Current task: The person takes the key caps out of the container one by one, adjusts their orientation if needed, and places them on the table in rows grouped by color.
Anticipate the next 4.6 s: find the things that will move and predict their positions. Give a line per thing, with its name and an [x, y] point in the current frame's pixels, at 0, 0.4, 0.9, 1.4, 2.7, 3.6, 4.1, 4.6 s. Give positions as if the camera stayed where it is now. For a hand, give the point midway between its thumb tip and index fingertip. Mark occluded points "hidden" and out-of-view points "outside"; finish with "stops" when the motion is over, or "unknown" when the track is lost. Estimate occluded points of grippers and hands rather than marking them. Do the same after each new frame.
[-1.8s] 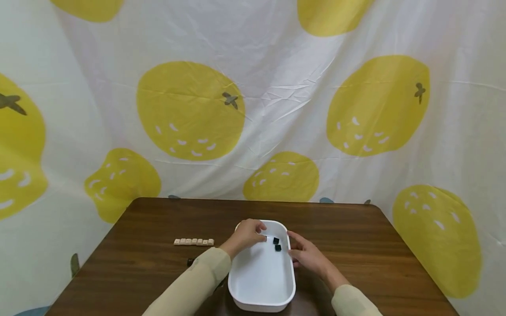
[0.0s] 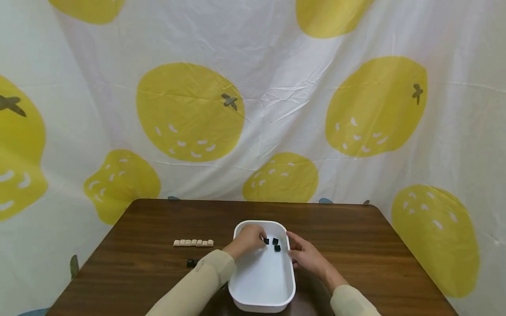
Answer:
black key cap: [266, 241] [267, 237] [263, 236] hidden [215, 234] [181, 255] [183, 260] [185, 262]
left hand: [266, 238] [266, 234] [264, 233] [264, 230] [222, 230] [190, 249] [191, 256] [193, 257]

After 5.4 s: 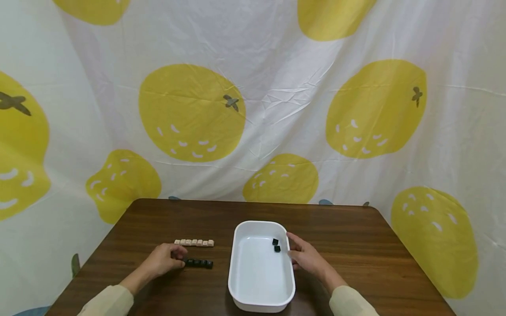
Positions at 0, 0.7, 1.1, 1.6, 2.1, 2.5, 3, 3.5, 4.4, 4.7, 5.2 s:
black key cap: [277, 248] [277, 248] [277, 248] [277, 248] [277, 248] [278, 252] [277, 257] [276, 254] [270, 244] [269, 244] [260, 240]
left hand: [194, 253] [220, 228] [249, 223] [273, 235] [276, 244] [276, 248] [276, 251] [277, 249] [271, 241] [273, 237] [269, 236]

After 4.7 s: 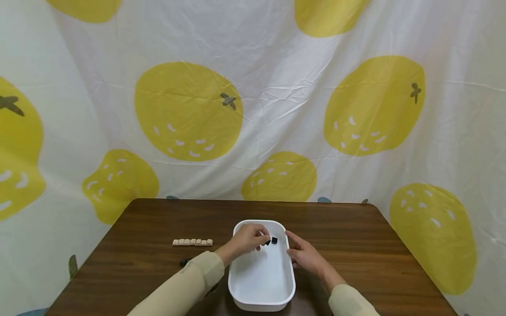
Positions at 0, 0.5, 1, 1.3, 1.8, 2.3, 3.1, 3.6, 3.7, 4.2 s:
black key cap: [267, 242] [259, 238] [250, 235] [236, 231] [209, 232] [184, 241] [175, 258] [177, 261] stops
left hand: [271, 235] [267, 234] [255, 230] [242, 226] [216, 227] [193, 236] [184, 252] [185, 255] [186, 255] [192, 242]

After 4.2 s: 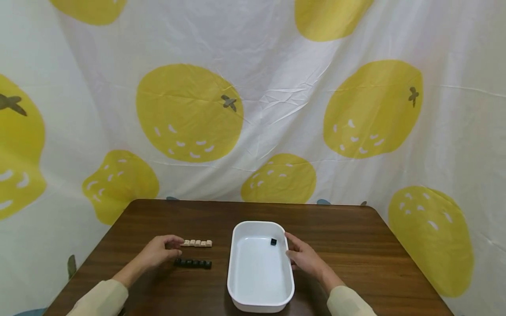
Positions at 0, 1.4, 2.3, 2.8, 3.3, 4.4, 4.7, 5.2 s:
black key cap: [274, 241] [274, 241] [272, 248] [267, 240] [267, 241] [248, 231] [238, 230] [215, 228]
left hand: [191, 242] [275, 236] [272, 244] [268, 238] [270, 236] [252, 229] [243, 227] [221, 224]

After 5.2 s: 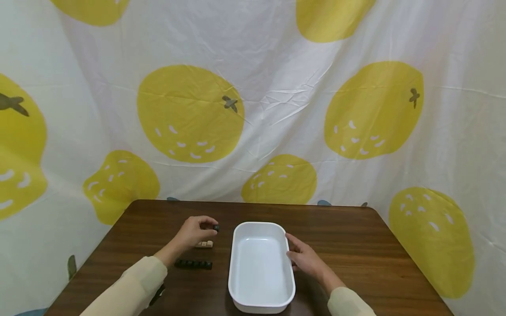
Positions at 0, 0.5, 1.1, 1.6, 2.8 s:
black key cap: [216, 228] [190, 234] [170, 251] [171, 260] hidden
left hand: [222, 225] [197, 231] [177, 248] [178, 256] unknown

